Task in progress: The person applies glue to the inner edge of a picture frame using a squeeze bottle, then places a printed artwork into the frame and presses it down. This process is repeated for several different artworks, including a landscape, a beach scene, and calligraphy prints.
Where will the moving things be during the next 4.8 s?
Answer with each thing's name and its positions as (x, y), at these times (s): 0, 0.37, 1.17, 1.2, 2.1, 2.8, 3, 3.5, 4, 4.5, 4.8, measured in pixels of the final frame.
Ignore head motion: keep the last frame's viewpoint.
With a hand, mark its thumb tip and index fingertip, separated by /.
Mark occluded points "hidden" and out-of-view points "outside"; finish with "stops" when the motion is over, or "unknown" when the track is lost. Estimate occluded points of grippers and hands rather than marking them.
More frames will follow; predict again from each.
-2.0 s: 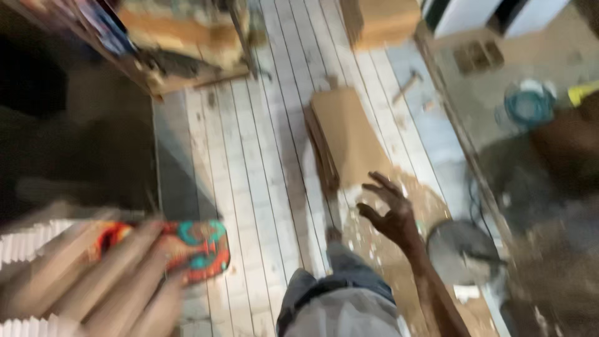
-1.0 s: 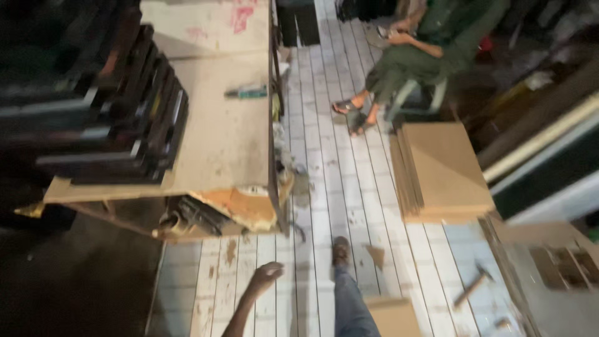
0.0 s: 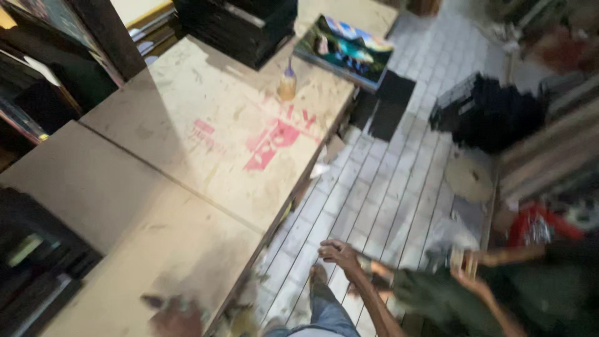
glue squeeze bottle with blue nozzle: (287, 84) (287, 84) (286, 93) (289, 89) (332, 71) (303, 117) (296, 131) (279, 130) (263, 150) (263, 149) (255, 138)
black rectangular picture frame: hidden (247, 3) outside outside (186, 97) (251, 155) (259, 157) (266, 137) (259, 126) (252, 122) (250, 118)
left hand: (195, 289)/(175, 287) (181, 271)/(162, 278) (268, 49)/(260, 36) (270, 44)/(263, 31) (260, 125)/(248, 114) (310, 176)/(305, 175) (322, 175)/(319, 170) (284, 191)/(267, 194) (275, 177)/(248, 190) (274, 174)/(248, 187) (274, 171)/(250, 185)
right hand: (324, 244)/(322, 242) (302, 152)/(298, 153) (293, 82)/(275, 88) (297, 80)/(279, 87) (337, 77)/(324, 73) (310, 124)/(290, 118) (303, 138)/(293, 133) (284, 136)/(280, 132) (270, 156)/(259, 152) (268, 157)/(254, 149) (260, 147)/(249, 137)

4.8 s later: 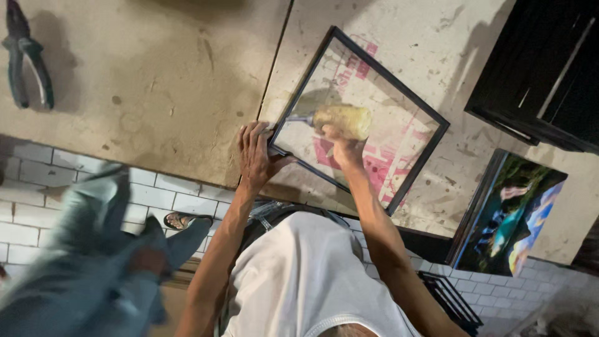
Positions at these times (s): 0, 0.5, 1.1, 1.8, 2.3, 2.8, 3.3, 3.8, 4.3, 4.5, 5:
glue squeeze bottle with blue nozzle: (341, 121) (379, 66) (395, 83) (492, 134) (429, 175) (440, 145) (441, 144) (429, 175) (425, 175) (401, 140) (355, 109)
black rectangular picture frame: (358, 122) (363, 119) (367, 123) (368, 122) (365, 112) (366, 108) (364, 109) (362, 106) (366, 105) (369, 107) (372, 105)
left hand: (296, 159)/(271, 132) (300, 163)/(273, 133) (299, 162)/(276, 137) (304, 151)/(279, 118) (304, 140)/(278, 107) (305, 139)/(278, 106) (305, 142)/(279, 107) (304, 141)/(275, 106) (305, 137)/(277, 103) (306, 137)/(276, 100) (307, 136)/(277, 98)
right hand: (328, 131)/(342, 110) (365, 73)/(376, 65) (370, 84)/(394, 65) (453, 128)/(478, 119) (394, 182)/(416, 160) (408, 152)/(424, 132) (415, 144)/(426, 128) (400, 179)/(413, 160) (392, 186)/(405, 168) (371, 154)/(378, 135) (330, 119)/(336, 104)

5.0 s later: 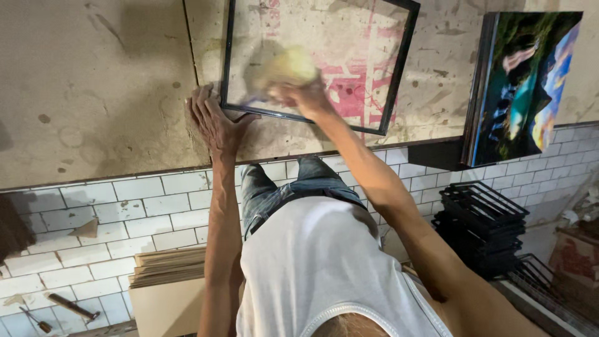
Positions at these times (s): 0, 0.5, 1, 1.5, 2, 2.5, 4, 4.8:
glue squeeze bottle with blue nozzle: (287, 71) (425, 105) (461, 44) (474, 34) stops
black rectangular picture frame: (316, 54) (312, 50) (301, 46) (323, 37) stops
mountain lake landscape print: (524, 86) (524, 86) (524, 86) (524, 86) (515, 93) (533, 89) hidden (293, 69)
left hand: (262, 115)/(212, 87) (252, 114)/(219, 88) (274, 121)/(263, 109) (316, 122)/(314, 102) (441, 141)/(456, 131) (449, 137)/(475, 122) (445, 157)/(452, 137) (202, 81)/(173, 57)
right hand: (276, 89)/(278, 69) (405, 115)/(408, 105) (459, 37)/(433, 23) (455, 114)/(445, 102) (520, 133)/(526, 127) (579, 6)/(592, 6) unknown

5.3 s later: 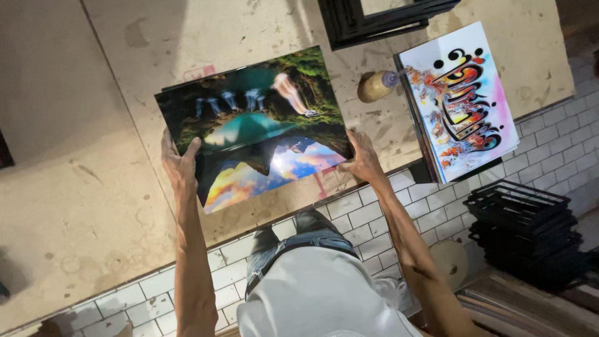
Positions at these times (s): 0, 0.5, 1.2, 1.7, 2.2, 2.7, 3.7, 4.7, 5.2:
black rectangular picture frame: (257, 131) (260, 118) (262, 120) (258, 112) (245, 118) (129, 61) (116, 35) (96, 33) (96, 33)
black rectangular picture frame: (393, 9) (393, 9) (393, 9) (393, 9) (393, 9) (393, 9) (393, 9) outside outside
mountain lake landscape print: (255, 127) (260, 123) (262, 120) (259, 112) (246, 117) (131, 61) (117, 35) (96, 33) (96, 33)
left hand: (199, 140)/(172, 122) (210, 134)/(179, 121) (221, 192)/(203, 183) (220, 183)/(198, 175) (201, 181)/(191, 172) (93, 118)/(60, 119) (117, 115)/(25, 87) (214, 198)/(199, 189) (252, 212)/(242, 208)
right hand: (339, 168)/(347, 130) (344, 159)/(348, 125) (344, 147)/(348, 134) (336, 143)/(345, 132) (327, 144)/(330, 138) (232, 87)/(246, 79) (226, 88)/(233, 54) outside outside

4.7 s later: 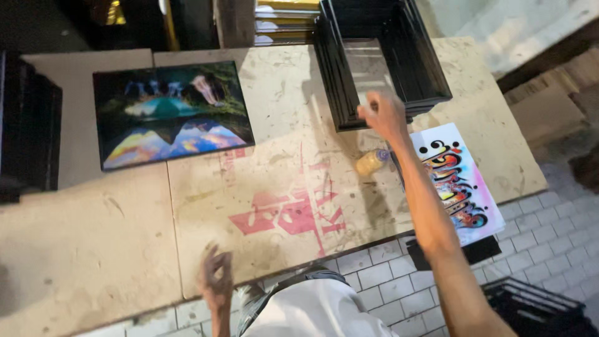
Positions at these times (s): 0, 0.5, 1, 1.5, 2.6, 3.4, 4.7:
glue squeeze bottle with blue nozzle: (372, 162) (372, 162) (372, 162) (372, 162) (372, 162) (339, 178) (245, 243)
black rectangular picture frame: (386, 47) (379, 40) (306, 88) (236, 223) (246, 212) (248, 209) (239, 221)
left hand: (227, 257)/(215, 246) (262, 273)/(253, 268) (204, 294)/(189, 285) (178, 291)/(173, 282) (203, 287)/(186, 287) (202, 277)/(178, 271) (219, 281)/(196, 268)
right hand: (357, 107)/(370, 105) (352, 79)/(360, 77) (350, 163)/(356, 149) (313, 256)/(308, 247) (354, 197)/(343, 197) (342, 184)/(336, 172) (253, 250)/(252, 244)

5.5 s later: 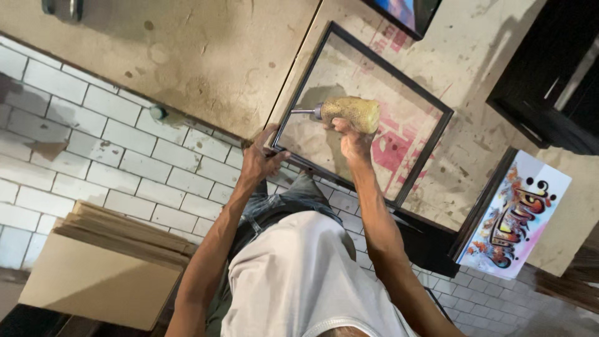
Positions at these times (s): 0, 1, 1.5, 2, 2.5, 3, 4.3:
glue squeeze bottle with blue nozzle: (348, 114) (384, 75) (469, 132) (430, 140) (389, 218) (424, 143) (311, 108)
black rectangular picture frame: (363, 114) (363, 115) (360, 123) (352, 122) (351, 120) (355, 119) (368, 123)
left hand: (288, 155)/(275, 127) (287, 156)/(275, 131) (285, 154)/(269, 130) (282, 150)/(265, 132) (284, 150)/(268, 132) (288, 150)/(271, 132) (274, 140)/(269, 132)
right hand: (339, 123)/(348, 103) (365, 77)/(390, 58) (453, 130)/(468, 127) (413, 142)/(438, 127) (377, 223)/(395, 201) (412, 145)/(431, 127) (301, 126)/(298, 105)

